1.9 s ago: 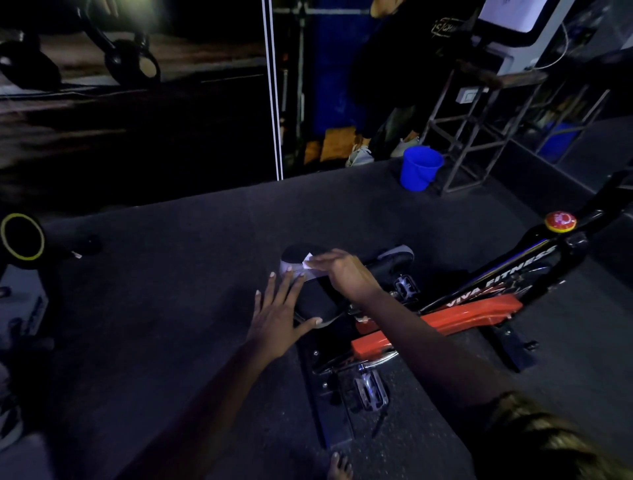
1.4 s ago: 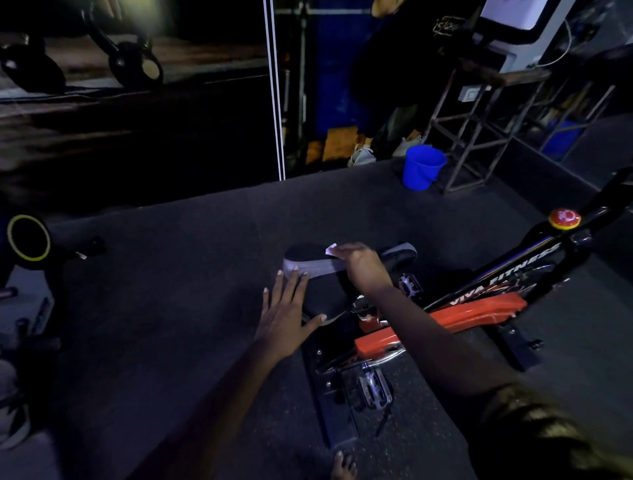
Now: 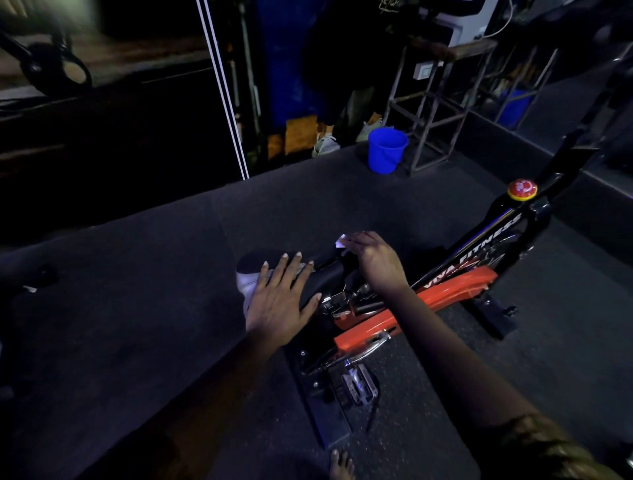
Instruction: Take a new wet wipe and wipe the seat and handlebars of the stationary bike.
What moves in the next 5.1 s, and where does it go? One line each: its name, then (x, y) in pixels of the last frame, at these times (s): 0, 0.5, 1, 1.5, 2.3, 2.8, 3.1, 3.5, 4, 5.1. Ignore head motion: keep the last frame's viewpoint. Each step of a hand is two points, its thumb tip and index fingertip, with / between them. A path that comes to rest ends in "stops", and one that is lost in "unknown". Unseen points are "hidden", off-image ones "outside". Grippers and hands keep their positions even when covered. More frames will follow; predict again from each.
white wet wipe: (341, 241) (375, 254) (308, 301) (334, 275) (269, 320) (300, 276) (281, 292) (336, 258) (296, 254) (314, 274)
left hand: (315, 292)/(302, 270) (313, 293)/(302, 273) (283, 300)/(295, 266) (281, 297)/(296, 270) (247, 297)/(288, 268) (254, 291)/(278, 260) (263, 286)/(286, 256) (288, 280)/(290, 268) (289, 282)/(293, 267) (301, 284)/(299, 264)
right hand: (355, 261)/(342, 244) (375, 280)/(376, 254) (309, 332)/(308, 300) (334, 300)/(337, 273) (264, 332)/(276, 314) (298, 283)/(300, 268) (288, 309)/(283, 294) (343, 278)/(340, 259) (305, 256)/(305, 255) (314, 289)/(314, 273)

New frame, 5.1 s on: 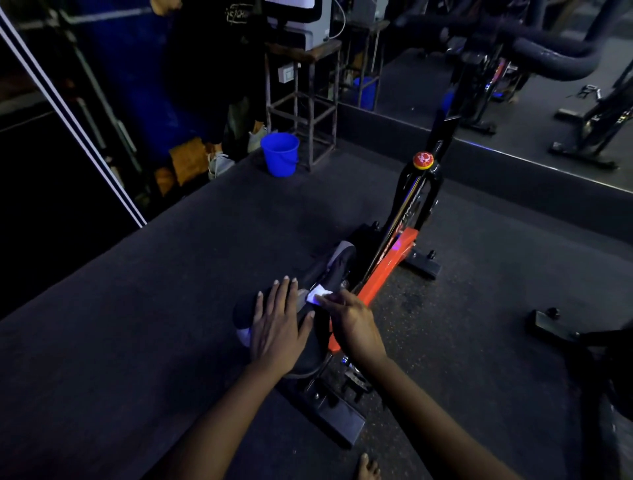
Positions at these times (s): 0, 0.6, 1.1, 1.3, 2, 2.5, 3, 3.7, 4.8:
white wet wipe: (318, 295) (322, 297) (404, 299) (471, 277) outside (531, 41) (580, 60) (562, 59) (592, 59)
left hand: (308, 310)/(291, 292) (312, 312)/(293, 299) (347, 301)/(331, 264) (402, 281)/(391, 248) (553, 132)/(546, 97) (515, 64)/(510, 31) (524, 59)/(514, 40) (544, 76)/(548, 33) (573, 85)/(580, 49)
right hand: (325, 309)/(317, 295) (329, 313)/(322, 293) (411, 312)/(410, 298) (480, 289)/(481, 272) outside (537, 47)/(529, 41) (597, 49)/(572, 59) (581, 54)/(560, 56) (595, 84)/(597, 58)

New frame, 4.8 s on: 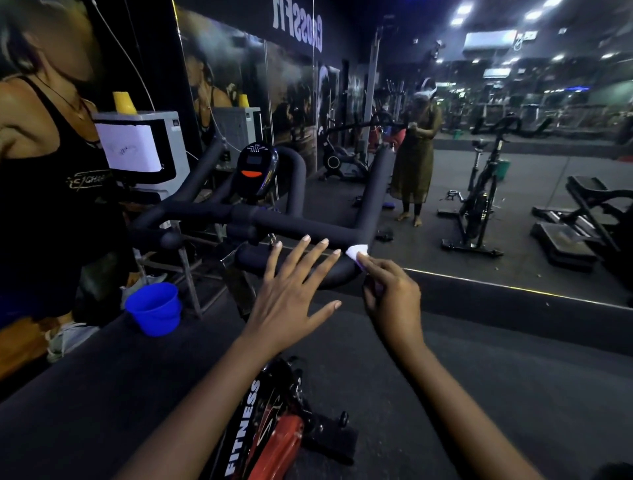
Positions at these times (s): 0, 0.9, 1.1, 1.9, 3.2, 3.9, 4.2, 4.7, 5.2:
white wet wipe: (357, 253) (338, 281) (363, 226) (293, 211) (336, 236) (360, 233) (390, 172) (372, 221) (386, 161)
left hand: (338, 296)/(333, 248) (335, 312)/(332, 247) (336, 316)/(332, 250) (318, 239)/(285, 212) (310, 240)/(285, 212) (350, 229)/(325, 193) (364, 240)/(346, 212) stops
right hand: (373, 283)/(361, 253) (345, 308)/(349, 282) (376, 247)/(370, 226) (313, 206)/(296, 211) (360, 228)/(338, 235) (384, 232)/(360, 231) (413, 190)/(394, 173) (384, 254)/(370, 226) (400, 186)/(391, 166)

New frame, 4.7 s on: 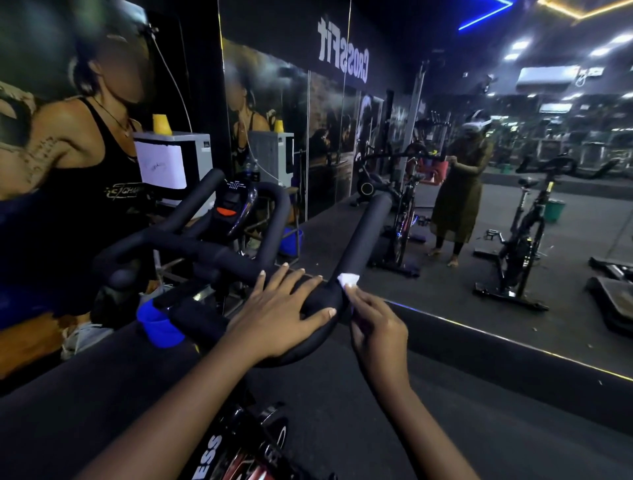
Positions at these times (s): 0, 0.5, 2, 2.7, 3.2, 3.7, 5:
white wet wipe: (348, 281) (380, 209) (378, 214) (277, 198) (260, 253) (273, 213) (223, 266)
left hand: (331, 307)/(321, 267) (333, 307)/(320, 269) (335, 311)/(323, 268) (283, 286)/(260, 252) (272, 283)/(259, 249) (270, 282)/(262, 251) (142, 299)/(137, 260)
right hand: (358, 323)/(345, 286) (394, 239)/(384, 215) (391, 251)/(377, 220) (292, 203)/(273, 199) (281, 266)/(260, 259) (290, 226)/(274, 220) (235, 286)/(226, 283)

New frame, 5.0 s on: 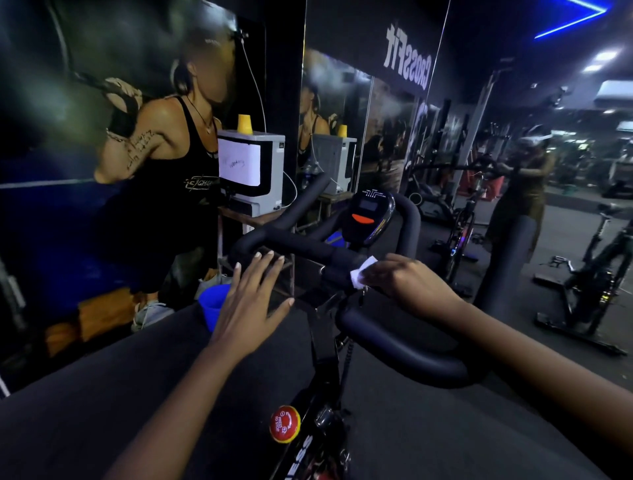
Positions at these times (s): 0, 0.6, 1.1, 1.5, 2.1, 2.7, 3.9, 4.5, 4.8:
white wet wipe: (362, 273) (324, 300) (325, 292) (366, 196) (367, 194) (374, 219) (396, 201) (403, 254) (413, 219)
left hand: (291, 296)/(279, 258) (314, 324)/(308, 284) (316, 328)/(310, 286) (342, 277)/(333, 240) (354, 278)/(345, 241) (355, 281)/(346, 243) (381, 274)/(371, 255) (381, 278)/(373, 251) (380, 279)/(373, 250)
right hand: (373, 295)/(365, 291) (343, 293)/(328, 293) (342, 294)/(332, 292) (387, 206)/(369, 198) (375, 211)/(367, 206) (378, 242)/(370, 229) (420, 208)/(399, 202) (418, 279)/(395, 257) (430, 227)/(413, 216)

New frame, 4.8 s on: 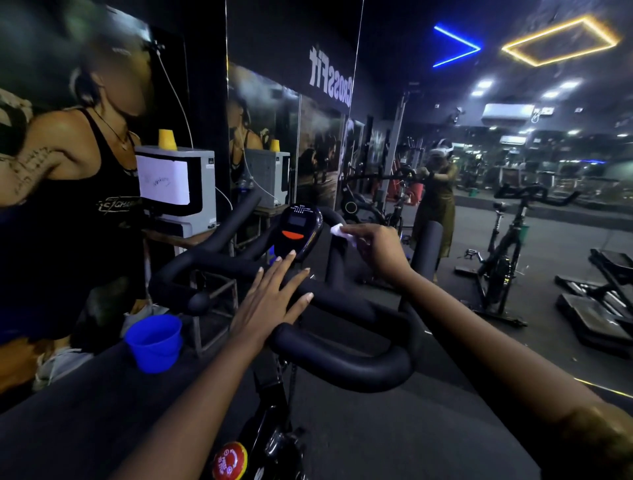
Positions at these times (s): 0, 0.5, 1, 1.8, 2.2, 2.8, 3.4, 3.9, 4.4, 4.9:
white wet wipe: (340, 232) (328, 269) (315, 290) hidden hidden hidden hidden outside outside (2, 332)
left hand: (312, 294)/(306, 265) (308, 296)/(307, 264) (275, 305)/(270, 275) unknown
right hand: (356, 238)/(340, 228) (331, 296)/(323, 276) (340, 300)/(320, 286) outside unknown

